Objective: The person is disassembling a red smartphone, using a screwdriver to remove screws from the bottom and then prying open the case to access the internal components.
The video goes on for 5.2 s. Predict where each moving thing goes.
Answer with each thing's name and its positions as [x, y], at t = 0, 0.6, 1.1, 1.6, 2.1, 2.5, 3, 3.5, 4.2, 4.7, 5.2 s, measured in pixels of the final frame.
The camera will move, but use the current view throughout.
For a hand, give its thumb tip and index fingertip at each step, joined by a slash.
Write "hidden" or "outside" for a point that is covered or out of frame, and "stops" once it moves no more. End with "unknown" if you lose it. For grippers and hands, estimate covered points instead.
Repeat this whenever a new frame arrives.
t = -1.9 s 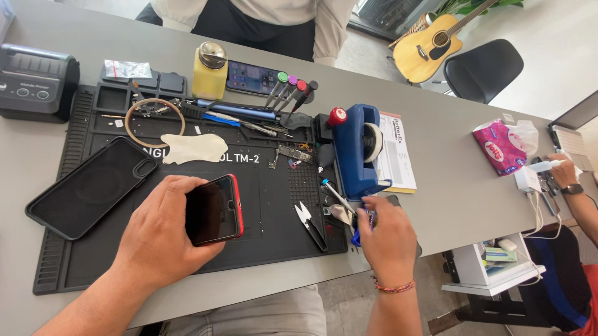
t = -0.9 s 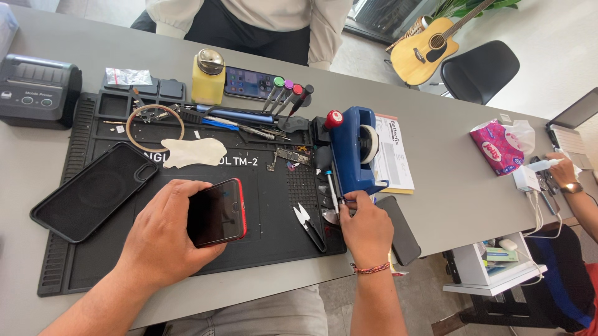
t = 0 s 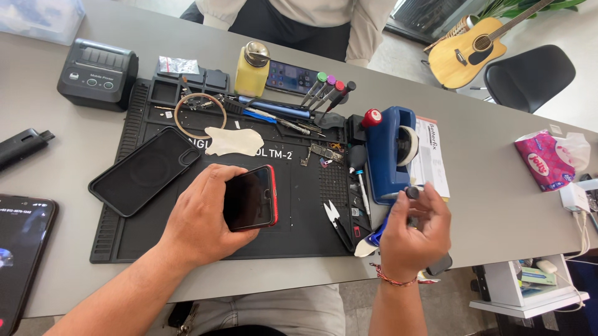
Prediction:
silver screwdriver with black cap: [412, 202] [333, 236] [353, 183] [314, 172] [304, 182] [303, 166] [303, 167] [304, 167] [306, 169] [330, 166] [320, 195]
left hand: [253, 227]/[243, 177] [257, 228]/[237, 177] [256, 228]/[240, 179] [253, 228]/[240, 179] [259, 232]/[245, 181] [254, 230]/[239, 179] [257, 229]/[240, 179] [256, 229]/[240, 178] [257, 230]/[240, 179] [260, 228]/[242, 178] [258, 211]/[239, 172]
right hand: [406, 199]/[430, 192] [318, 234]/[314, 227] [326, 189]/[427, 162] [290, 183]/[358, 152] [278, 191]/[335, 173] [318, 178]/[340, 139] [324, 174]/[339, 141] [326, 175]/[340, 141] [316, 168]/[344, 145] [352, 169]/[382, 140] [285, 195]/[302, 178]

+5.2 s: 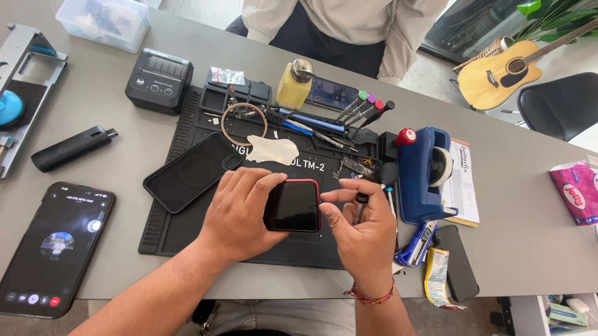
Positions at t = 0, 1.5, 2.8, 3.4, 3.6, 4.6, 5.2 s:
red smartphone: [288, 205] [270, 197] [278, 197] stops
silver screwdriver with black cap: [359, 209] [366, 203] [351, 180] [339, 181] [339, 176] [339, 178] [346, 172]
left hand: [295, 219]/[283, 181] [295, 224]/[267, 172] [292, 226]/[274, 172] stops
right hand: [325, 207]/[343, 192] [357, 201]/[357, 184] [322, 194]/[395, 161] [321, 201]/[373, 168] [342, 184]/[370, 154] [346, 184]/[369, 164] [360, 192]/[374, 150]

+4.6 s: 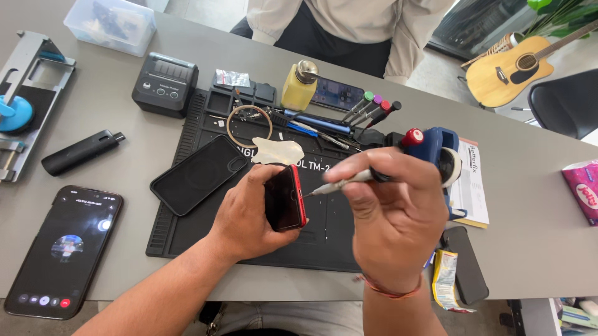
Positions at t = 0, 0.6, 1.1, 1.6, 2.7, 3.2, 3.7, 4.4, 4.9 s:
red smartphone: [284, 198] [285, 198] [282, 198] [290, 199] [287, 197] [282, 198] [280, 198] [272, 202] [270, 206]
silver screwdriver with black cap: [346, 182] [354, 176] [358, 171] [370, 209] [366, 199] [336, 199] [349, 202] [412, 213] [412, 218]
left hand: [298, 227]/[279, 175] [303, 227]/[282, 176] [304, 228]/[281, 176] [304, 213]/[287, 174] [301, 213]/[285, 169] [300, 216]/[278, 171] [296, 221]/[278, 169] [305, 229]/[266, 172] [309, 240]/[264, 178]
right hand: [352, 188]/[376, 167] [367, 197]/[381, 153] [369, 172]/[395, 136] [344, 208]/[353, 192] [347, 201]/[351, 193] [329, 207]/[328, 200] [339, 207]/[337, 191] [409, 234]/[406, 214] [407, 228]/[405, 211]

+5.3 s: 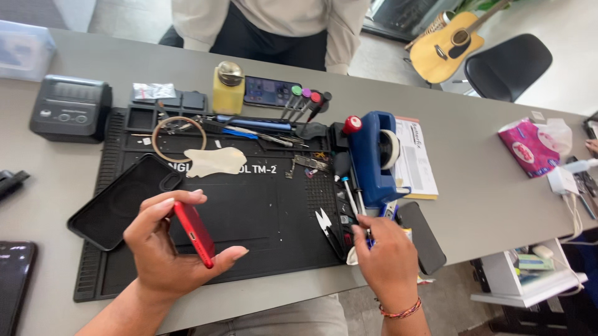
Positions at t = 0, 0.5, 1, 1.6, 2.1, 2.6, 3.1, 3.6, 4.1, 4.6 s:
yellow and silver glue tube: [407, 238] [407, 238] [407, 249] [409, 242] [380, 219] [360, 226] stops
thin metal pry card with black label: hidden [356, 255] [356, 255] [356, 255] [356, 255] [356, 255] [355, 258] [375, 255] [382, 255] [404, 267]
left hand: [242, 261]/[172, 207] [240, 260]/[161, 216] [238, 257]/[164, 208] [234, 248]/[177, 196] [236, 247]/[181, 196] [237, 248]/[181, 198] [237, 245]/[180, 197] [240, 245]/[184, 196] [240, 245]/[184, 197] [241, 249]/[182, 197]
right hand: [359, 232]/[359, 223] [421, 247]/[418, 248] [393, 253]/[412, 241] [399, 248]/[416, 224] [370, 228]/[387, 211] [374, 262]/[360, 253] [360, 270]/[353, 254] [377, 259]/[373, 254] [397, 265]/[393, 261] [445, 285]/[444, 282]

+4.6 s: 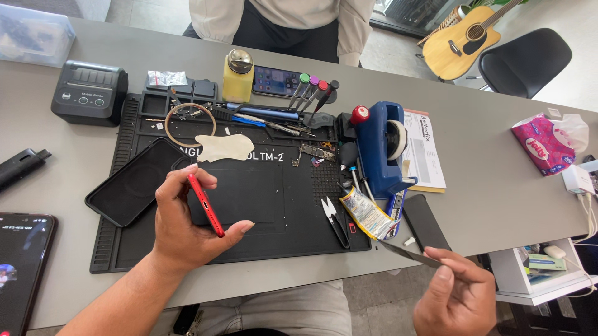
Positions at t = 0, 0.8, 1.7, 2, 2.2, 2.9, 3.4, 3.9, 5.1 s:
red smartphone: [204, 205] [211, 198] [226, 200] [227, 209] [230, 208] [228, 210] stops
thin metal pry card with black label: [408, 254] [350, 270] [292, 255] [231, 255] [203, 249] [202, 247] [200, 247] [203, 258] [199, 253]
left hand: [248, 229]/[193, 176] [246, 224]/[193, 180] [240, 211]/[204, 187] [239, 217]/[207, 201] [231, 233]/[222, 208] [236, 230]/[218, 210] [239, 232]/[218, 209] [224, 230]/[219, 216] [228, 238]/[220, 213]
right hand: [448, 270]/[447, 268] [350, 257]/[353, 231] [312, 235]/[313, 235] [275, 236]/[275, 236] [244, 227]/[243, 227] [243, 224]/[241, 222] [239, 224]/[239, 221] [240, 233]/[243, 229] [242, 228]/[240, 226]

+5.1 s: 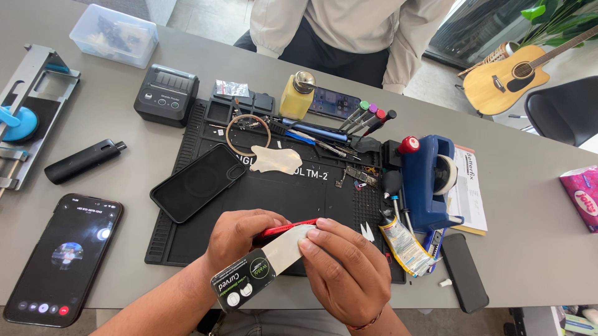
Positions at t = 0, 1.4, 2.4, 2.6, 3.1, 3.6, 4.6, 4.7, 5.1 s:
red smartphone: [285, 230] [285, 235] [287, 221] [281, 213] [298, 220] [275, 230] stops
thin metal pry card with black label: [263, 266] [261, 272] [323, 287] [359, 266] [341, 268] [330, 252] [325, 240] [322, 238] hidden
left hand: [284, 253]/[278, 228] [284, 252]/[278, 232] [292, 236]/[274, 212] [282, 218]/[271, 193] [305, 252]/[300, 203] [296, 258]/[315, 208] [294, 256]/[313, 208] stops
right hand: [305, 249]/[304, 246] [304, 261]/[303, 254] [344, 248]/[352, 257] [348, 252]/[352, 251] [349, 251]/[363, 220] [334, 249]/[327, 249] [324, 244]/[332, 261] [323, 244]/[330, 260] [321, 242]/[326, 257]

